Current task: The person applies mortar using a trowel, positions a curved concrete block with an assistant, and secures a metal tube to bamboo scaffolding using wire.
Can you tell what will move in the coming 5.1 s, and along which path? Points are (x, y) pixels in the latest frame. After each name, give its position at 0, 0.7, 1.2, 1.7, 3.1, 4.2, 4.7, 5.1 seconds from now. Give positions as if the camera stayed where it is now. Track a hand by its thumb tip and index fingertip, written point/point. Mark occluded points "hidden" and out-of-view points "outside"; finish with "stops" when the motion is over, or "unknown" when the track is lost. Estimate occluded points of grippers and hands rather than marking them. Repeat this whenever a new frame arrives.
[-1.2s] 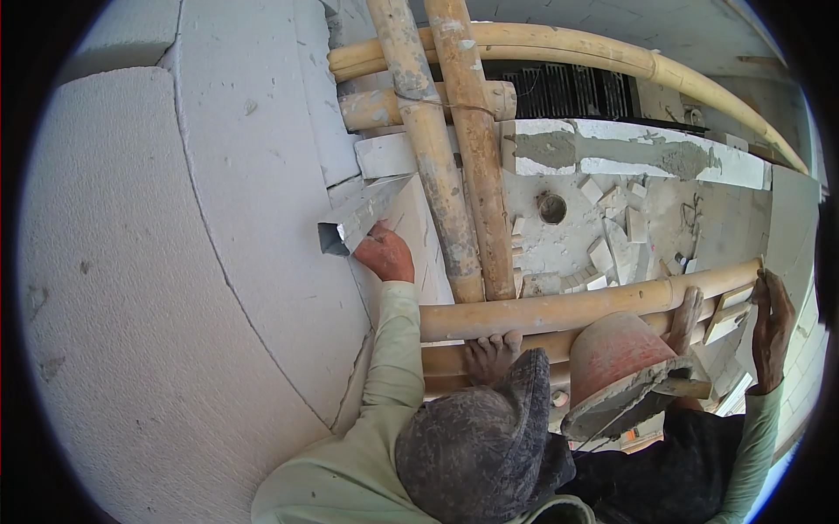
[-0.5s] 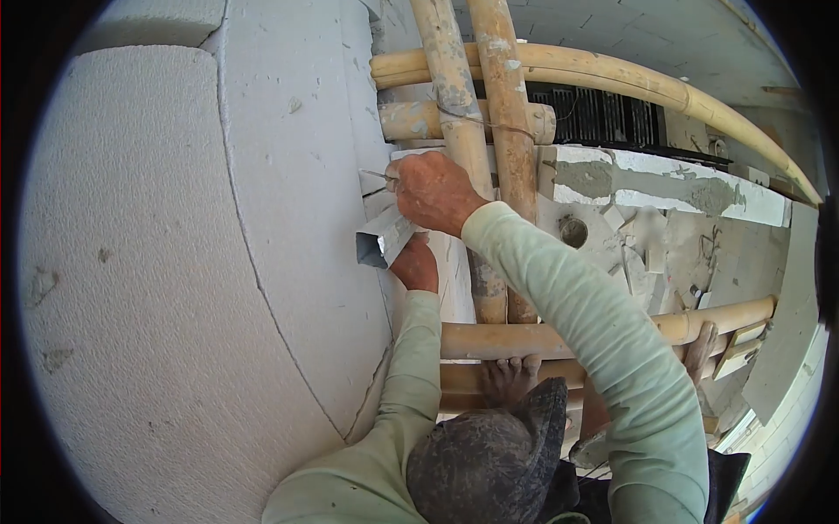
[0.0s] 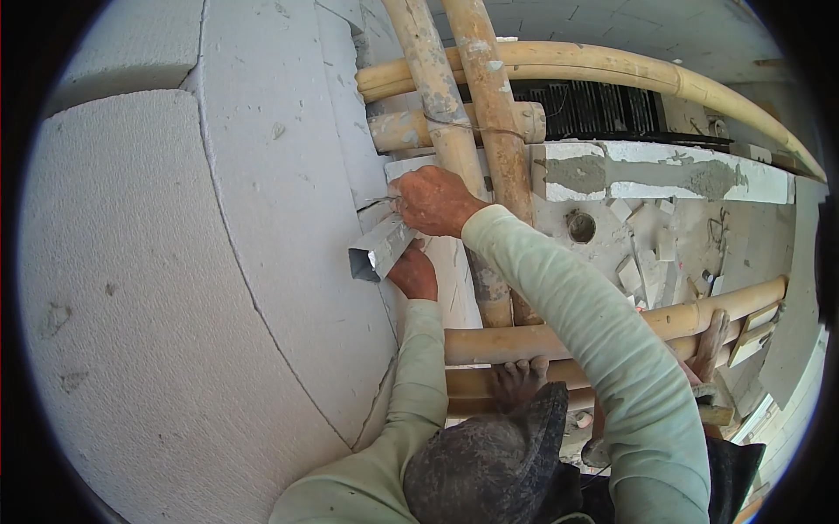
thin tie wire: (383, 199) (456, 230) (488, 220) (504, 224) (631, 249) (684, 294) (714, 254) (687, 136)
left hand: (401, 234)/(400, 224) (434, 231)/(434, 226) (463, 217)/(452, 201) (444, 231)/(446, 221) (430, 226)/(405, 221) (496, 229)/(460, 215) (495, 226)/(474, 216) (494, 227)/(479, 218)
right hand: (400, 199)/(402, 190) (475, 240)/(478, 228) (515, 237)/(510, 221) (548, 252)/(540, 233) (647, 268)/(640, 243) (694, 309)/(689, 293) (723, 272)/(717, 256) (704, 155)/(691, 138)

